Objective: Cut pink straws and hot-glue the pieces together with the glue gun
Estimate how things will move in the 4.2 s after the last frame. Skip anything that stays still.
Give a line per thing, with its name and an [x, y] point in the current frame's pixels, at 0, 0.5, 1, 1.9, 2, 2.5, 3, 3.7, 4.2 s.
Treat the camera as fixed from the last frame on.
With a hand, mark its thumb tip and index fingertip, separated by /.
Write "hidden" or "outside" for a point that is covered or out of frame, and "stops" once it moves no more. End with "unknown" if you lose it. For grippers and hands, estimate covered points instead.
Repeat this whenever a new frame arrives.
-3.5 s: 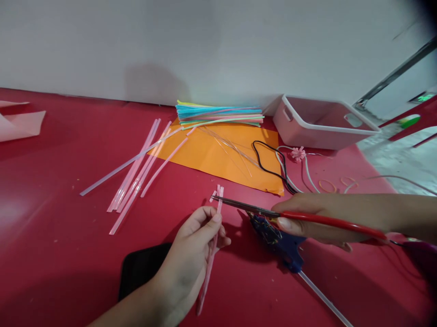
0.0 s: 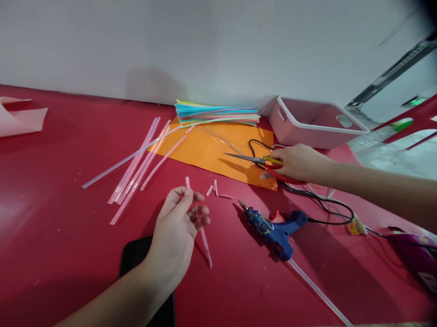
trimmed pink straws: [200, 223] [197, 228] [198, 228] [201, 234] [209, 242] [237, 225] [239, 226] [235, 222] [217, 216]
left hand: [194, 192]/[191, 197] [193, 192]/[191, 201] [214, 195]/[200, 195] [207, 192]/[215, 194] [219, 199]/[230, 205] [243, 222]/[254, 248] [246, 229]/[248, 225] [242, 224]/[248, 228] [226, 209]/[219, 215]
right hand: [258, 171]/[276, 167] [236, 191]/[237, 192] [221, 199]/[218, 201] [280, 174]/[273, 171] [271, 194]/[263, 192] [242, 225]/[241, 222] [247, 209]/[245, 204] [250, 194]/[250, 199] [293, 225]/[266, 210]

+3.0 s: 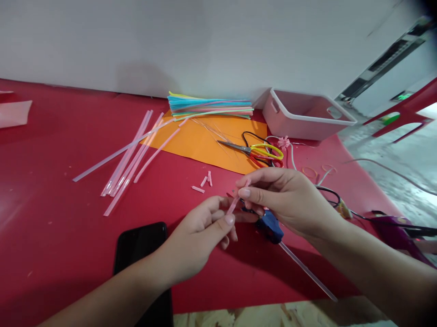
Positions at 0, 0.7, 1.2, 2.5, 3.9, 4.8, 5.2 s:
trimmed pink straws: [230, 211] [227, 208] [210, 204] [242, 230] [242, 230] [252, 248] [254, 251]
blue hot glue gun: [268, 224] [268, 224] [265, 219] hidden [308, 241] [307, 239] [306, 238]
left hand: [237, 213]/[240, 211] [233, 209]/[239, 212] [219, 197]/[212, 203] [229, 222]/[243, 227] [229, 224]/[249, 232] [244, 236]/[249, 241] [245, 240]/[248, 235]
right hand: [237, 194]/[236, 190] [240, 179]/[241, 186] [284, 211]/[258, 198] unknown

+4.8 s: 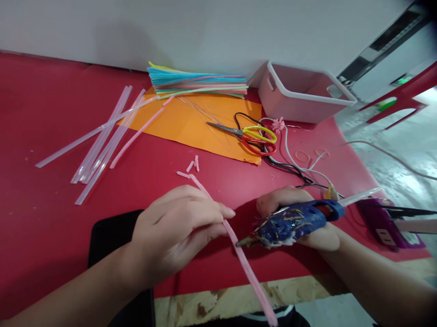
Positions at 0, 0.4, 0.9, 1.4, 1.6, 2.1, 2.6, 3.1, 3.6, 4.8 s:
trimmed pink straws: [232, 236] [234, 239] [233, 241] [234, 243] [234, 243] [231, 237] [228, 223] [228, 225] [233, 236] [232, 231]
blue hot glue gun: [292, 223] [291, 222] [290, 225] [291, 229] [292, 230] [293, 232] [292, 231] [296, 235] [296, 229] [300, 230]
left hand: [226, 223]/[228, 228] [226, 227]/[229, 222] [228, 229]/[227, 232] [221, 228]/[230, 227] [222, 228]/[232, 228] [221, 224]/[235, 228] [216, 220]/[235, 223] [218, 219]/[234, 225] [221, 229]/[234, 231] [216, 224]/[231, 227]
right hand: [279, 232]/[274, 230] [270, 230]/[270, 226] [278, 234]/[270, 230] [284, 242]/[271, 233] [286, 245]/[270, 232] [287, 246]/[271, 233] [282, 244]/[272, 232] [293, 253]/[274, 235] [288, 242]/[276, 231] [301, 245]/[279, 231]

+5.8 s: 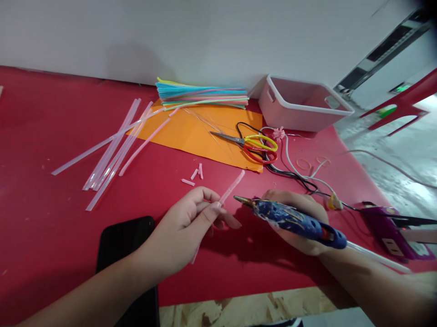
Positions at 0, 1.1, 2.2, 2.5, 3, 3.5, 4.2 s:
blue hot glue gun: [295, 221] [283, 219] [281, 217] [281, 217] [283, 215] [284, 210] [305, 205]
left hand: [221, 201]/[220, 210] [220, 199]/[223, 205] [219, 199]/[224, 202] stops
right hand: [271, 223]/[270, 214] [267, 224]/[264, 207] [266, 219]/[264, 204] [267, 216]/[266, 203] [267, 212]/[266, 200] [267, 211]/[269, 199] [276, 202]/[281, 194]

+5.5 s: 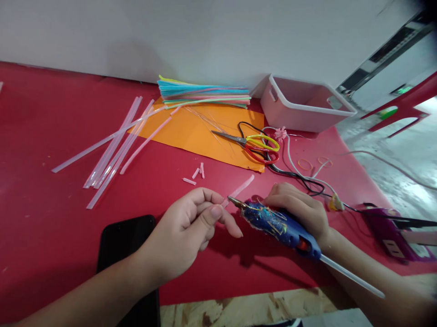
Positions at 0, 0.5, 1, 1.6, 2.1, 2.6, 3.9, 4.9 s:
blue hot glue gun: [280, 227] [281, 226] [282, 225] [284, 226] [279, 227] [281, 226] [285, 216] [253, 201]
right hand: [271, 220]/[261, 209] [271, 216]/[264, 209] [271, 214]/[265, 208] [274, 215]/[266, 209] [270, 218]/[260, 208] [272, 213]/[264, 207] [270, 210]/[269, 201] [280, 202]/[258, 188]

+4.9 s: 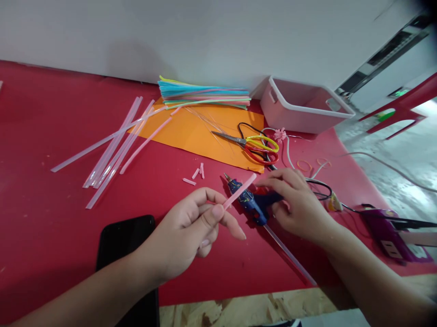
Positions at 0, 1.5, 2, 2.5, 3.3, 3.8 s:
trimmed pink straws: [224, 206] [246, 236] [248, 235] [241, 230] [200, 194] [204, 201]
blue hot glue gun: [253, 202] [251, 201] [251, 201] [251, 201] [254, 203] [278, 213]
left hand: [228, 202]/[223, 212] [243, 240]/[237, 246] [238, 243]/[241, 251] [237, 236]/[234, 243] [202, 188]/[202, 192] [210, 192]/[209, 199]
right hand: [280, 203]/[258, 188] [264, 218]/[266, 225] [260, 212]/[271, 224] [264, 213]/[264, 216] [279, 206]/[253, 189] [264, 206]/[265, 204]

